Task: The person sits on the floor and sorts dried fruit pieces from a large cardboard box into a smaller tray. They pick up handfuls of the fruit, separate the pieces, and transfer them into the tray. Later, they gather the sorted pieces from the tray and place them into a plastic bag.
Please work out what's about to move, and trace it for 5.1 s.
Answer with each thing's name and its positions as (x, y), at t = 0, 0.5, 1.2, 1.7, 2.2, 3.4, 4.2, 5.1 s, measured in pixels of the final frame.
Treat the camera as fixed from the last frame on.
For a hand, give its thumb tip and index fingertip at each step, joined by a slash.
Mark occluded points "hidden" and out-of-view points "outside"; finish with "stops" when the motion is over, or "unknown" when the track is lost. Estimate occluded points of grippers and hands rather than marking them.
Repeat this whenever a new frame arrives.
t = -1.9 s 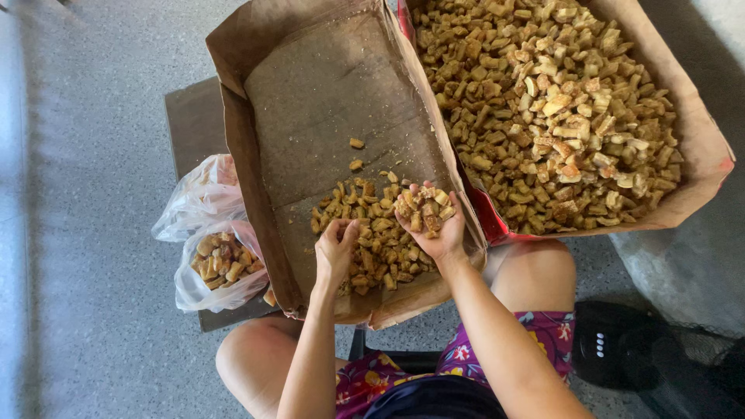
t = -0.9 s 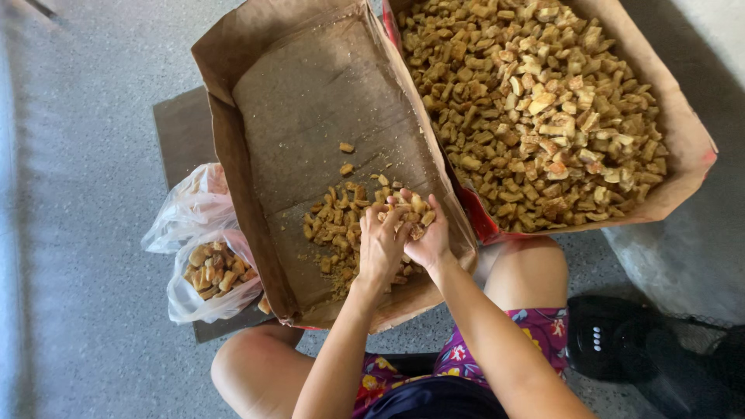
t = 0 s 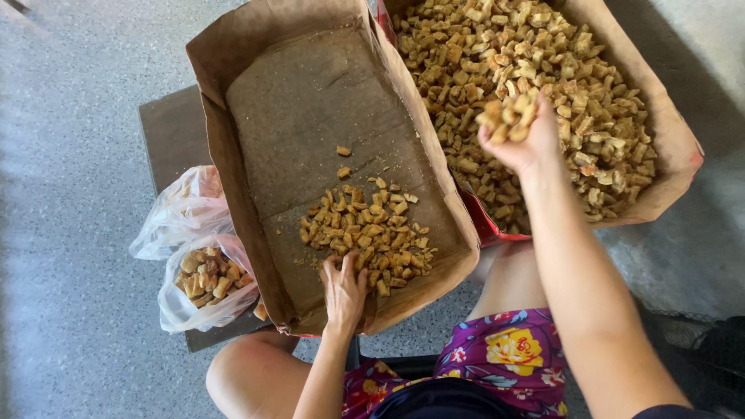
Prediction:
handful of dried fruit pieces: hidden hidden hidden (397, 217) (404, 227) (403, 218) (417, 219) (416, 227)
left hand: (363, 271)/(353, 251) (360, 256)/(350, 236) (337, 259)/(328, 239) (345, 244)/(337, 230) (325, 199)/(325, 192) (396, 209)/(399, 192) (370, 225)/(369, 215) (412, 213)/(415, 206)
right hand: (542, 94)/(515, 104) (493, 89)/(487, 90) (372, 247)/(368, 231) (403, 207)/(398, 216) (409, 206)/(399, 212) (431, 201)/(404, 200) (445, 198)/(418, 195) (438, 202)/(408, 196)

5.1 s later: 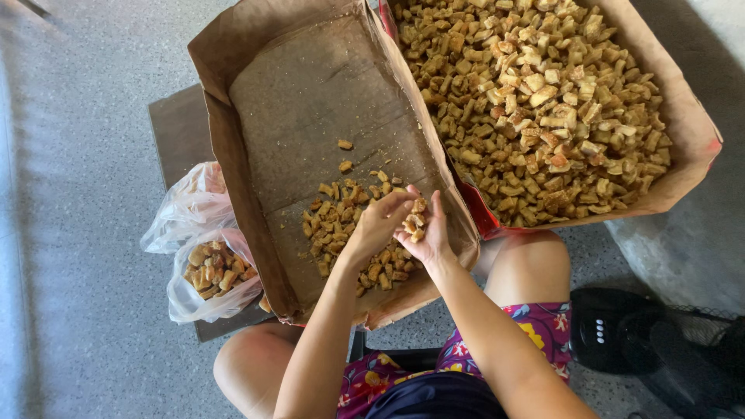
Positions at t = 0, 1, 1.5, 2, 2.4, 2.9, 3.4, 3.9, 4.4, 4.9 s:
handful of dried fruit pieces: hidden hidden hidden hidden (403, 233) (405, 224) (427, 233) (420, 222) (427, 220) (427, 222)
left hand: (409, 205)/(413, 198) (305, 233)/(302, 226) (321, 224)/(305, 213) (315, 214)/(312, 210) (346, 191)/(351, 179) (359, 202)/(362, 192) (381, 193)/(401, 175) (379, 198)/(380, 180) (398, 182)/(408, 176) (404, 189)/(409, 181)
right hand: (438, 193)/(407, 188) (557, 13)/(556, 27) (410, 204)/(410, 205) (404, 208)/(400, 210) (405, 206)/(395, 215) (422, 203)/(401, 206) (436, 211)/(424, 214) (440, 204)/(424, 203) (439, 204)/(427, 201) (446, 208)/(429, 199)

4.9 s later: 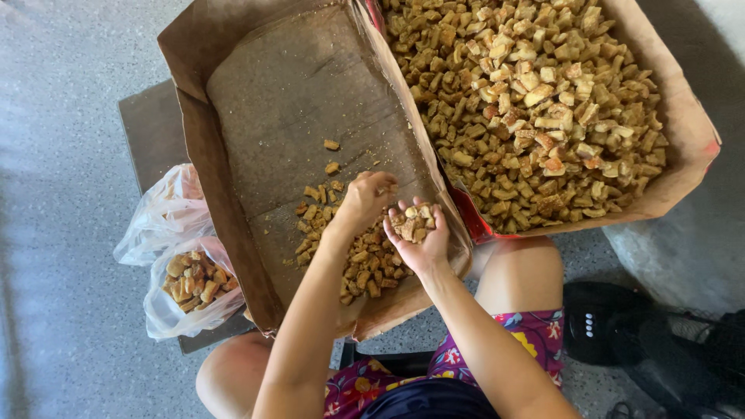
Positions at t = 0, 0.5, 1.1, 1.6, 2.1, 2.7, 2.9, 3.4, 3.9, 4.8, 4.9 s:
handful of dried fruit pieces: (414, 222) (413, 181) (413, 184) (408, 197) (404, 203) (552, 85) hidden hidden hidden hidden hidden
handful of dried fruit pieces: hidden hidden hidden hidden hidden hidden hidden hidden (380, 201) (392, 210) (389, 209)
left hand: (390, 191)/(395, 181) (374, 195)/(378, 190) (367, 203)/(368, 203) (361, 201)/(364, 194) (353, 197)/(358, 184) (322, 213)/(321, 201) (332, 229)/(337, 204) (332, 213)/(336, 202) (326, 215)/(333, 204) (331, 214)/(342, 211) (336, 209)/(340, 206)
right hand: (434, 208)/(416, 199) (426, 154)/(404, 157) (435, 160)/(414, 155) (429, 178)/(411, 171) (418, 181)/(402, 180) (588, 32)/(593, 35) (494, 79)/(511, 49) (369, 187)/(362, 175) (384, 193)/(380, 183) (407, 184)/(387, 187) (407, 184)/(387, 186)

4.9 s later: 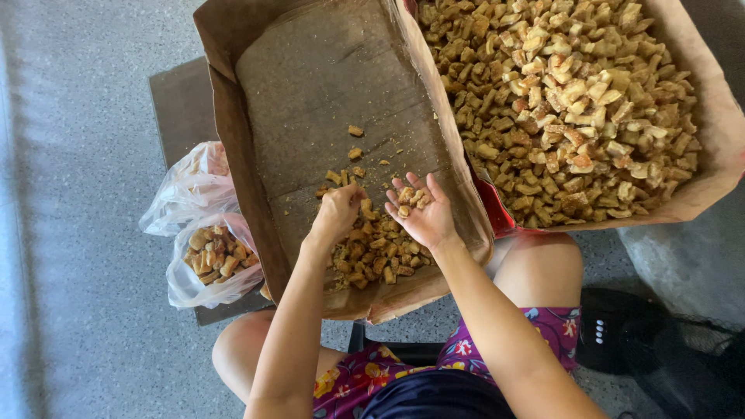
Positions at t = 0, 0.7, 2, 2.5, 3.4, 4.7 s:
left hand: (357, 197)/(361, 195) (357, 213)/(364, 203) (345, 187)/(342, 173) (353, 166)/(349, 164) (354, 140)/(356, 133) (318, 233)/(316, 219)
right hand: (430, 176)/(410, 177) (433, 178)/(415, 179) (434, 184)/(424, 184) (430, 185)/(422, 183) (436, 177)/(416, 174) outside/(635, 12)

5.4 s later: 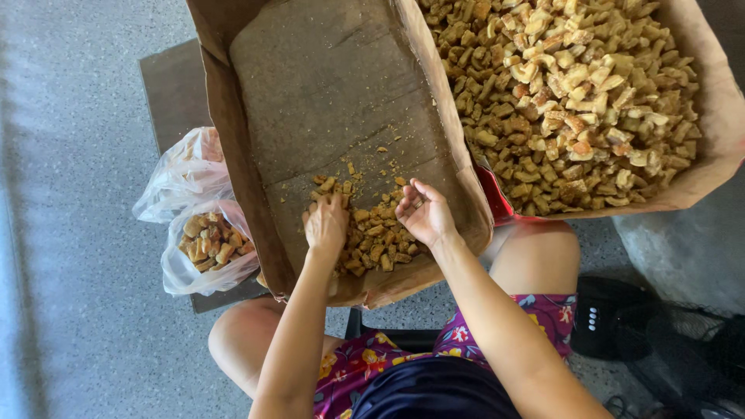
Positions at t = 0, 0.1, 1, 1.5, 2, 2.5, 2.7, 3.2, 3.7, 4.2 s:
left hand: (341, 212)/(337, 199) (339, 207)/(333, 198) (356, 208)/(359, 201) (367, 195)/(369, 181) (332, 201)/(332, 194) (371, 220)/(368, 204) (362, 205)/(366, 194) (363, 207)/(359, 193) (379, 198)/(381, 191) (374, 221)/(384, 207)
right hand: (417, 183)/(415, 183) (420, 183)/(417, 182) (424, 181)/(420, 181) (419, 180)/(408, 182) (431, 179)/(420, 183) (438, 176)/(426, 177) (442, 174)/(429, 175) (440, 174)/(430, 175) (439, 174)/(425, 174) (451, 168)/(432, 167)

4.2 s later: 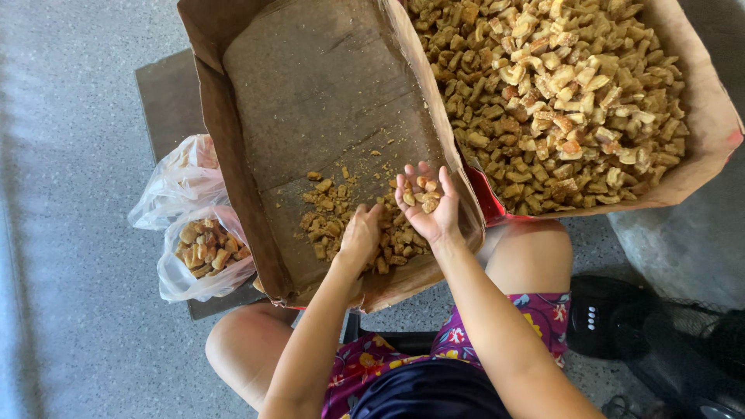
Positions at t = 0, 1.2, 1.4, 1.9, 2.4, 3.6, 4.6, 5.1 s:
left hand: (370, 221)/(380, 208) (344, 212)/(342, 212) (319, 191)/(319, 185) (315, 191)/(316, 185) (307, 199)/(305, 191) (336, 212)/(336, 206) (308, 186)/(301, 183) (328, 191)/(322, 175)

